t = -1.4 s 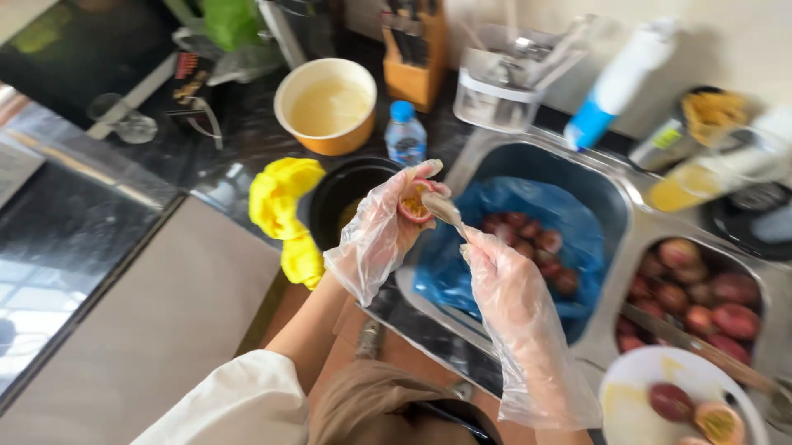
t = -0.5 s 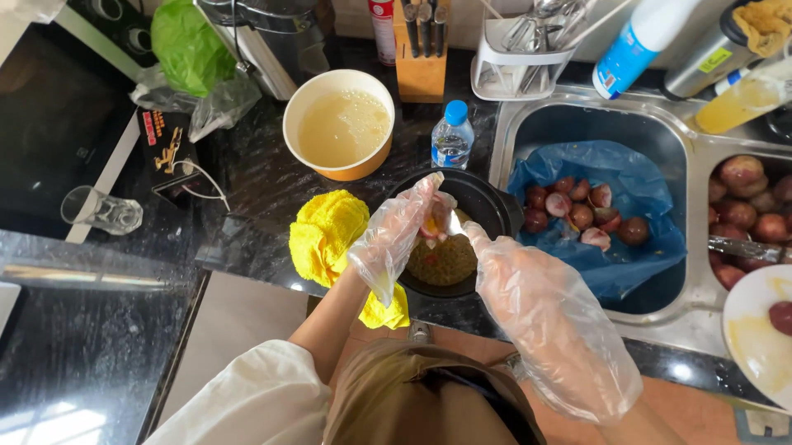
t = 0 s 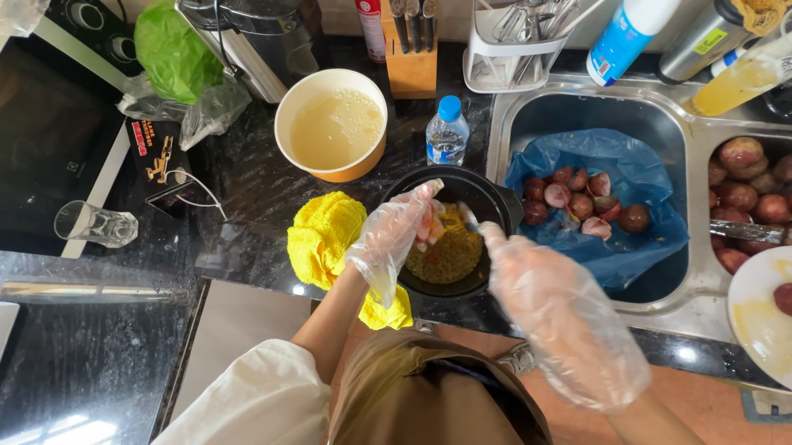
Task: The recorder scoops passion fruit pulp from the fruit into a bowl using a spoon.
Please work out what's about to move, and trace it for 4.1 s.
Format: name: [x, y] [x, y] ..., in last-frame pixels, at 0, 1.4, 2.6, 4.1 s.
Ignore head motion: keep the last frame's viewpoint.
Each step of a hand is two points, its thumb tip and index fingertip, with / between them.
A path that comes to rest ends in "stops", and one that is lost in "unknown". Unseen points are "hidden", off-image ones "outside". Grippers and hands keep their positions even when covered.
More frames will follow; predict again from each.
metal spoon: [473, 222] [454, 241] [640, 242] [556, 225]
dark purple passion fruit half: [785, 298] [785, 298] [785, 298] [530, 214]
left hand: [428, 189]/[434, 224] [427, 180]/[434, 204] [528, 168]/[506, 173] [521, 185]/[543, 186]
right hand: [505, 268]/[489, 226] [481, 273]/[468, 242] [645, 277]/[648, 256] [581, 246]/[564, 229]

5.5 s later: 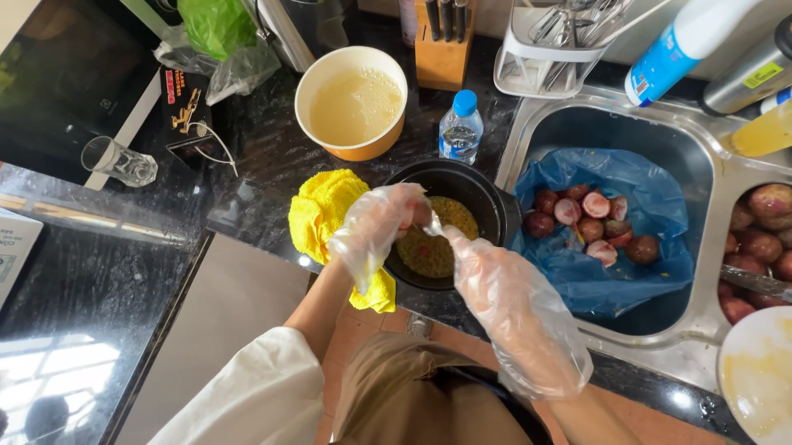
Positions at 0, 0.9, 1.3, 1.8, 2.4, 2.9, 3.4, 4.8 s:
metal spoon: [439, 229] [591, 265] outside outside [525, 208] [442, 214] [425, 227] [445, 247]
passion fruit half: outside outside outside outside [513, 221] [403, 205] [416, 214] [437, 214]
left hand: [408, 192]/[418, 204] [546, 175]/[534, 175] [766, 290]/outside outside [525, 253]/[522, 192] [384, 175]/[419, 178] [420, 185]/[436, 192] [432, 188]/[443, 200]
right hand: [463, 253]/[454, 229] [594, 298]/[587, 279] outside outside [534, 246]/[520, 221] [459, 246]/[453, 225] [442, 253]/[439, 240] [457, 260]/[448, 279]

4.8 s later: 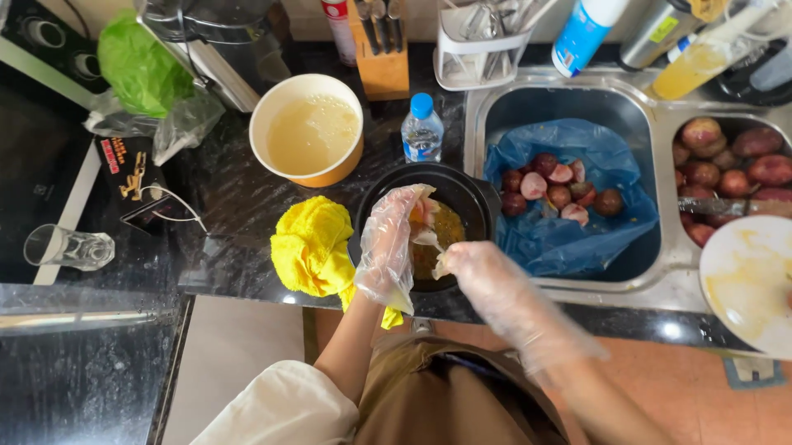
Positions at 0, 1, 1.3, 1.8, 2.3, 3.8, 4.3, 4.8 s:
metal spoon: [436, 245] [435, 250] [429, 232] [426, 232] [433, 220] [427, 216] [436, 215] [430, 187]
left hand: [408, 192]/[421, 201] [403, 187]/[423, 189] [407, 182]/[421, 186] [404, 181]/[413, 189] [409, 179]/[416, 192] [410, 182]/[422, 198] [412, 178]/[430, 193] [413, 181]/[426, 183]
right hand: [450, 253]/[446, 274] [444, 265]/[450, 285] [451, 259]/[456, 259] [440, 247]/[442, 255] [453, 241]/[454, 251] [441, 239]/[444, 236] [444, 244]/[447, 244] [416, 206]/[425, 203]

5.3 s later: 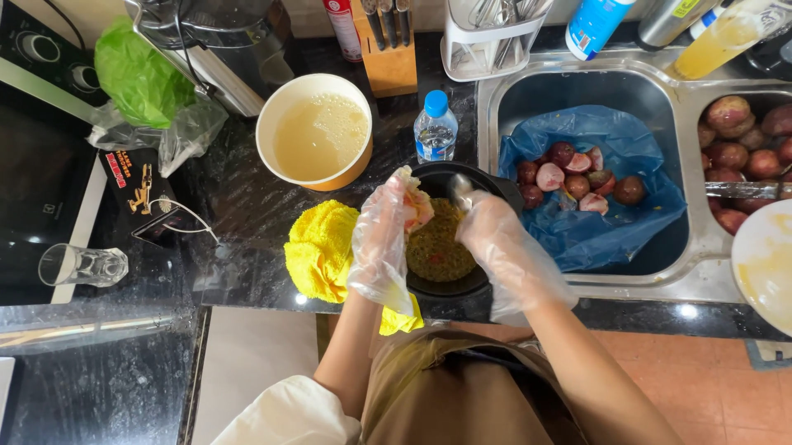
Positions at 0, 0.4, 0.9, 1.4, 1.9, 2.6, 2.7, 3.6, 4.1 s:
metal spoon: [464, 198] [432, 191] [455, 201] [459, 220] [460, 230] [457, 240] [477, 229] [521, 216] outside
passion fruit half: [416, 209] [424, 214] [413, 212] [404, 204] [419, 216] [415, 213] [412, 212] [470, 185] hidden
left hand: [397, 175]/[413, 190] [409, 184]/[428, 191] [395, 174]/[412, 185] [383, 161]/[405, 176] [390, 177]/[419, 190] [391, 176]/[416, 182] [389, 177]/[417, 184] [474, 160]/[479, 167] outside
right hand: [462, 207]/[452, 200] [436, 220]/[437, 209] [457, 213]/[465, 216] [464, 228]/[462, 233] [469, 237]/[478, 247] [466, 251]/[475, 260] [477, 244]/[471, 246] [520, 236]/[523, 258] outside

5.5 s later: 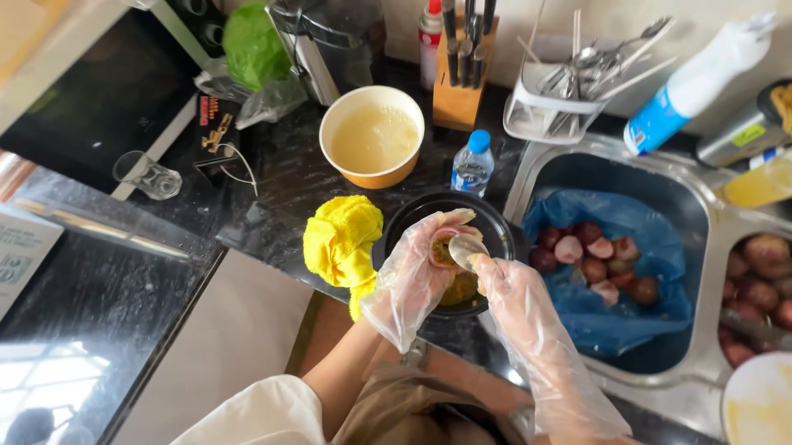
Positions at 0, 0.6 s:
passion fruit half: [444, 250] [462, 247]
left hand: [435, 217]/[463, 218] [457, 231]/[472, 243]
right hand: [480, 263]/[491, 297] [472, 259]/[484, 279]

